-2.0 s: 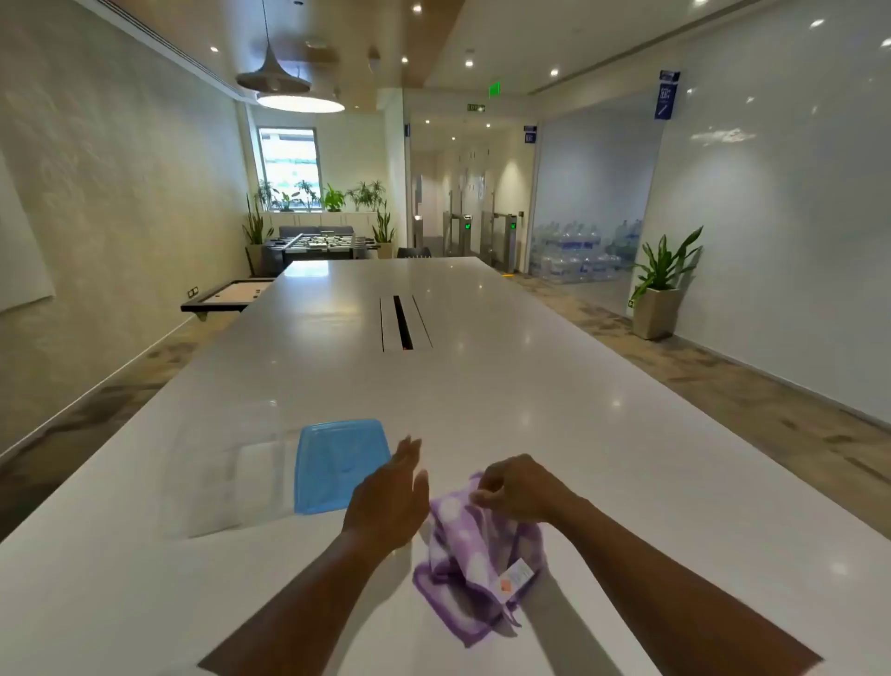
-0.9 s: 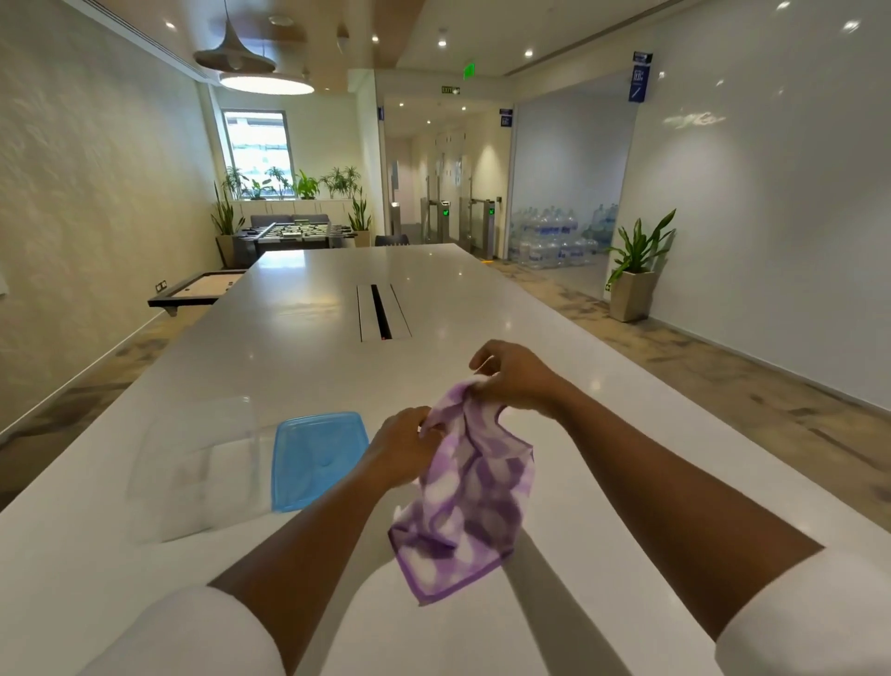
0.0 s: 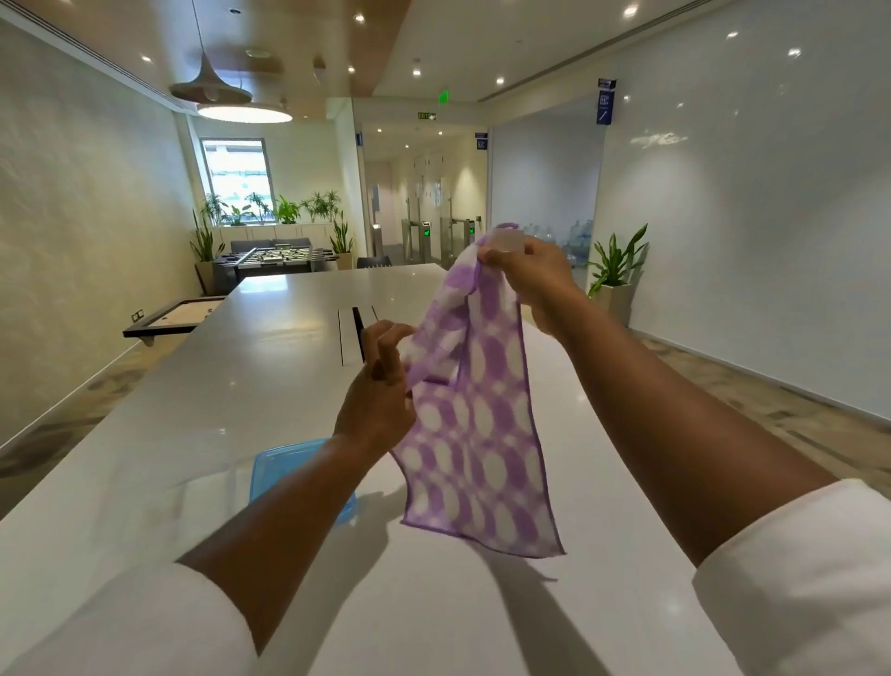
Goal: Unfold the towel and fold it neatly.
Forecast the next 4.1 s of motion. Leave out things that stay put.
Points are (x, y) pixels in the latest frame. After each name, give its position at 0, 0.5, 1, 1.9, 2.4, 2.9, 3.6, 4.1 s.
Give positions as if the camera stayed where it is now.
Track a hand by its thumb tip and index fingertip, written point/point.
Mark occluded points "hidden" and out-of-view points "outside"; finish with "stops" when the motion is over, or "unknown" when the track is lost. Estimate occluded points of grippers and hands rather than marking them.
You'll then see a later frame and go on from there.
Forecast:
purple and white patterned towel: (476, 411) (447, 412) (458, 378) (434, 457) (434, 452) (432, 483) (429, 490) (433, 492)
left hand: (421, 385)/(411, 330) (452, 376)/(417, 293) (426, 310)/(426, 299) (417, 301)/(435, 318) (359, 322)/(366, 313) (365, 401)/(372, 422) (380, 522)/(364, 522) (367, 516)/(358, 527)
right hand: (483, 246)/(487, 247) (525, 236)/(532, 246) (519, 242)/(533, 237) (475, 301)/(477, 305) (503, 324)/(501, 319) (501, 416)/(504, 425) (506, 509)/(504, 511) (518, 512)/(514, 515)

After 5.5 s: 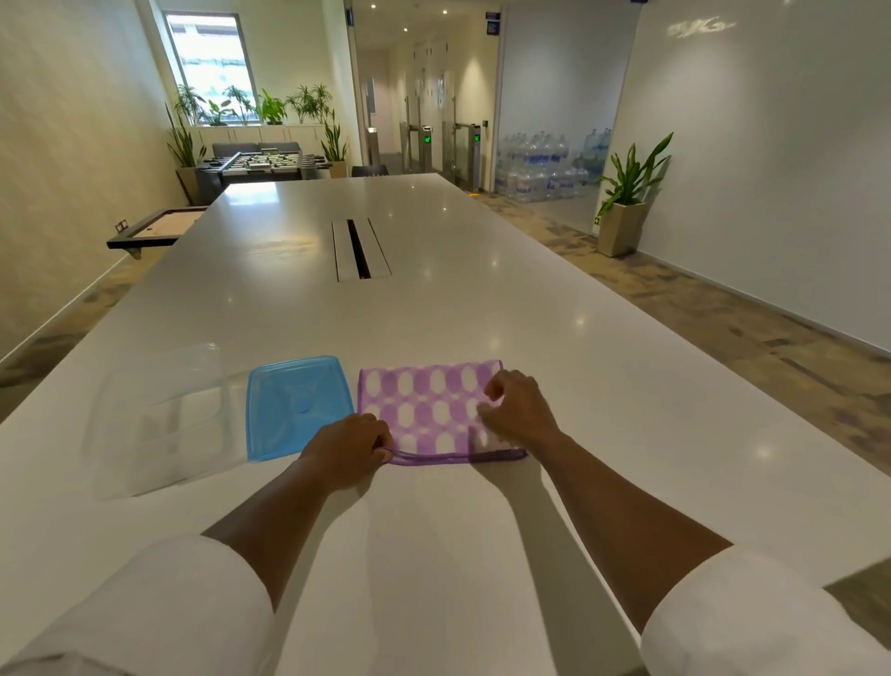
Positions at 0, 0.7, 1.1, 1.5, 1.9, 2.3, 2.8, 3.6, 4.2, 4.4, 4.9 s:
purple and white patterned towel: (434, 411) (433, 406) (431, 393) (439, 389) (441, 374) (450, 421) (444, 431) (451, 444) (449, 444) (452, 447) (456, 450)
left hand: (391, 442)/(389, 438) (385, 440)/(380, 444) (421, 448)/(409, 413) (397, 366)/(404, 366) (394, 322)/(387, 319) (398, 347)/(388, 353) (373, 380)/(370, 373) (375, 464)/(369, 452) (398, 474)/(382, 470) (421, 425)/(415, 422) (453, 424)/(455, 407)
right hand: (482, 409)/(486, 401) (450, 454)/(441, 443) (451, 423)/(439, 414) (491, 400)/(476, 386) (503, 323)/(501, 314) (510, 325)/(506, 337) (521, 368)/(515, 365) (541, 417)/(529, 419) (527, 430)/(530, 434) (510, 411)/(509, 411) (459, 415)/(459, 404)

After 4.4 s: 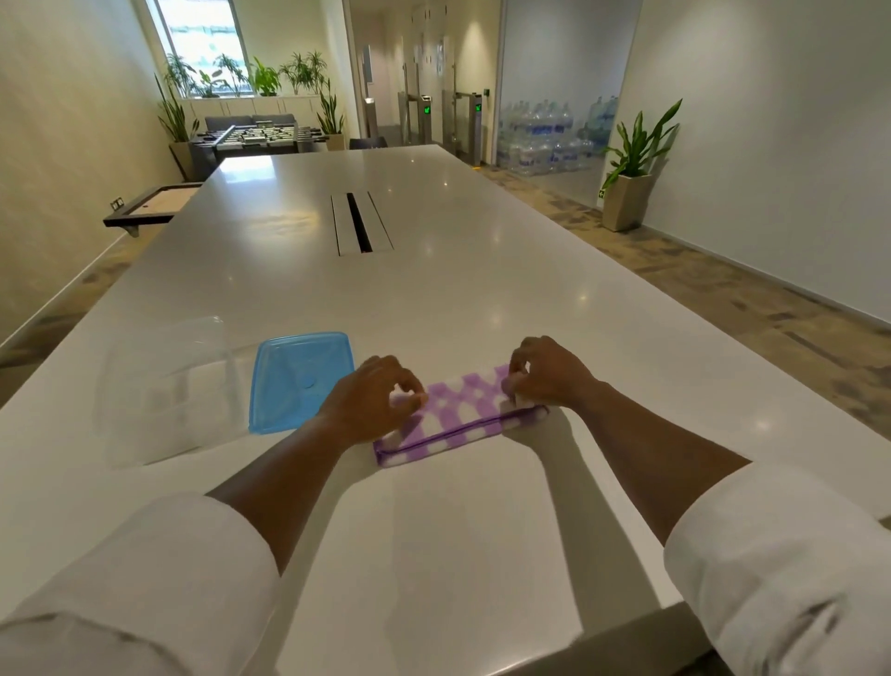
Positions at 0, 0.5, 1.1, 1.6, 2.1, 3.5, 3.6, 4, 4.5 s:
purple and white patterned towel: (457, 415) (460, 419) (462, 413) (469, 414) (459, 412) (421, 434) (420, 428) (424, 441) (429, 429)
left hand: (425, 394)/(420, 392) (457, 394)/(459, 377) (462, 406)/(455, 379) (461, 407)/(453, 379) (422, 386)/(419, 392) (384, 389)/(386, 411) (384, 388)/(378, 393) (413, 364)/(420, 351) (418, 399)/(416, 380)
right hand: (514, 380)/(513, 380) (464, 385)/(463, 375) (470, 389)/(473, 373) (493, 392)/(505, 395) (511, 385)/(508, 391) (404, 414)/(406, 410) (408, 414)/(408, 397) (402, 429)/(413, 382) (415, 432)/(425, 377)

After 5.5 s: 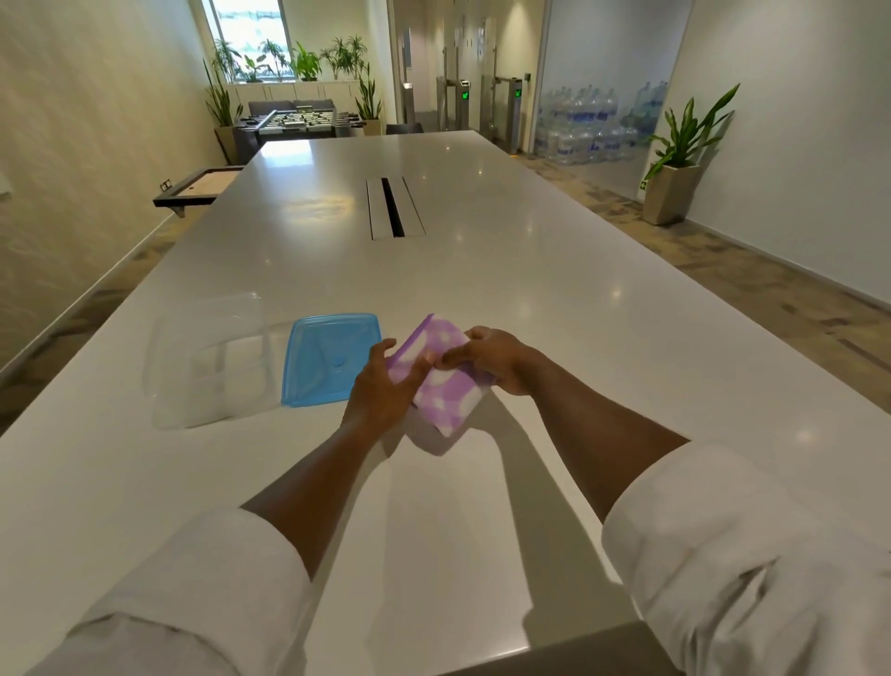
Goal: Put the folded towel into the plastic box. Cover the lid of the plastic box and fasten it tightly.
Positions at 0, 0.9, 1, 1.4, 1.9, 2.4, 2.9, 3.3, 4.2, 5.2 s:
purple and white patterned towel: (441, 374) (257, 301) (240, 299) (196, 306) (203, 354) (204, 364) stops
blue plastic lid: (330, 358) (330, 358) (330, 358) (330, 358) (330, 358) (330, 358) (330, 358) (335, 359) (340, 342) (246, 302)
left hand: (428, 352)/(398, 341) (249, 254)/(257, 274) (226, 250)/(235, 273) (170, 263)/(180, 277) (185, 324)/(195, 328) (200, 336)/(199, 322) (243, 274)/(254, 270) (309, 308)/(299, 291) (339, 271)/(342, 316) (206, 275)/(223, 288)
right hand: (438, 366)/(448, 351) (284, 256)/(281, 247) (269, 254)/(267, 250) (226, 263)/(221, 260) (233, 314)/(221, 315) (231, 322)/(220, 314) (292, 284)/(291, 277) (347, 302)/(346, 300) (350, 282)/(347, 304) (283, 288)/(288, 299)

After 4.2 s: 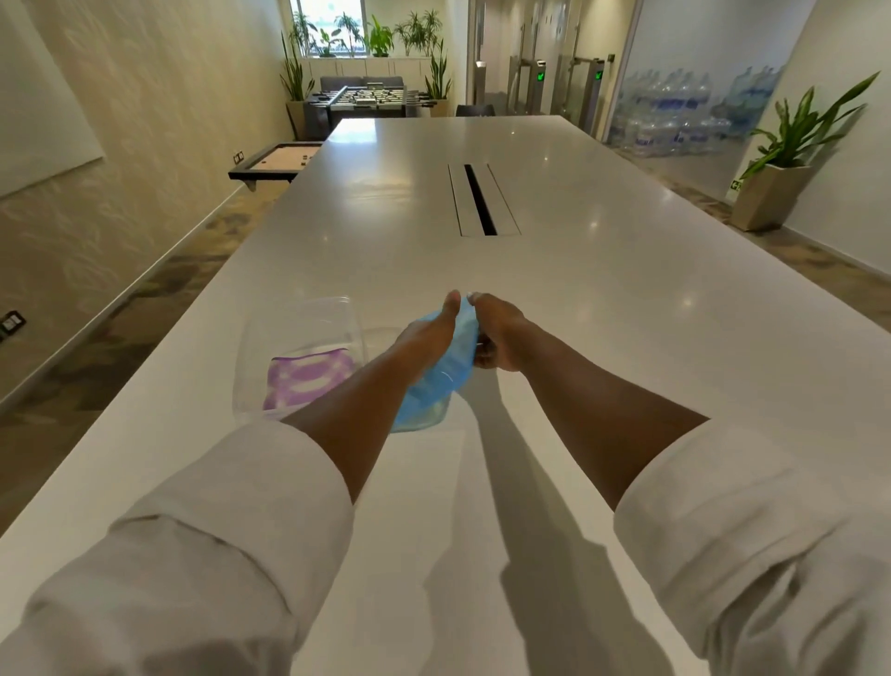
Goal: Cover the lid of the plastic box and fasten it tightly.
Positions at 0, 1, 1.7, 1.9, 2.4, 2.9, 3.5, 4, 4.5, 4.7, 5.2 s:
blue plastic lid: (443, 365) (346, 312) (306, 340) (305, 347) (306, 346) (308, 348) (309, 350) (308, 353) stops
left hand: (459, 287)/(449, 337) (311, 281)/(325, 296) (254, 318)/(255, 334) (249, 326)/(253, 347) (241, 327)/(240, 326) (250, 324)/(251, 331) (255, 333)/(262, 344) (258, 295)/(242, 327) (258, 302)/(266, 322) stops
right hand: (465, 299)/(457, 323) (389, 299)/(394, 313) (345, 307)/(364, 312) (339, 306)/(358, 310) (346, 307)/(360, 307) (346, 311)/(370, 326) (346, 316)/(368, 328) (348, 318)/(370, 328) (344, 318)/(372, 326) (340, 311)/(363, 300) (350, 289)/(364, 305)

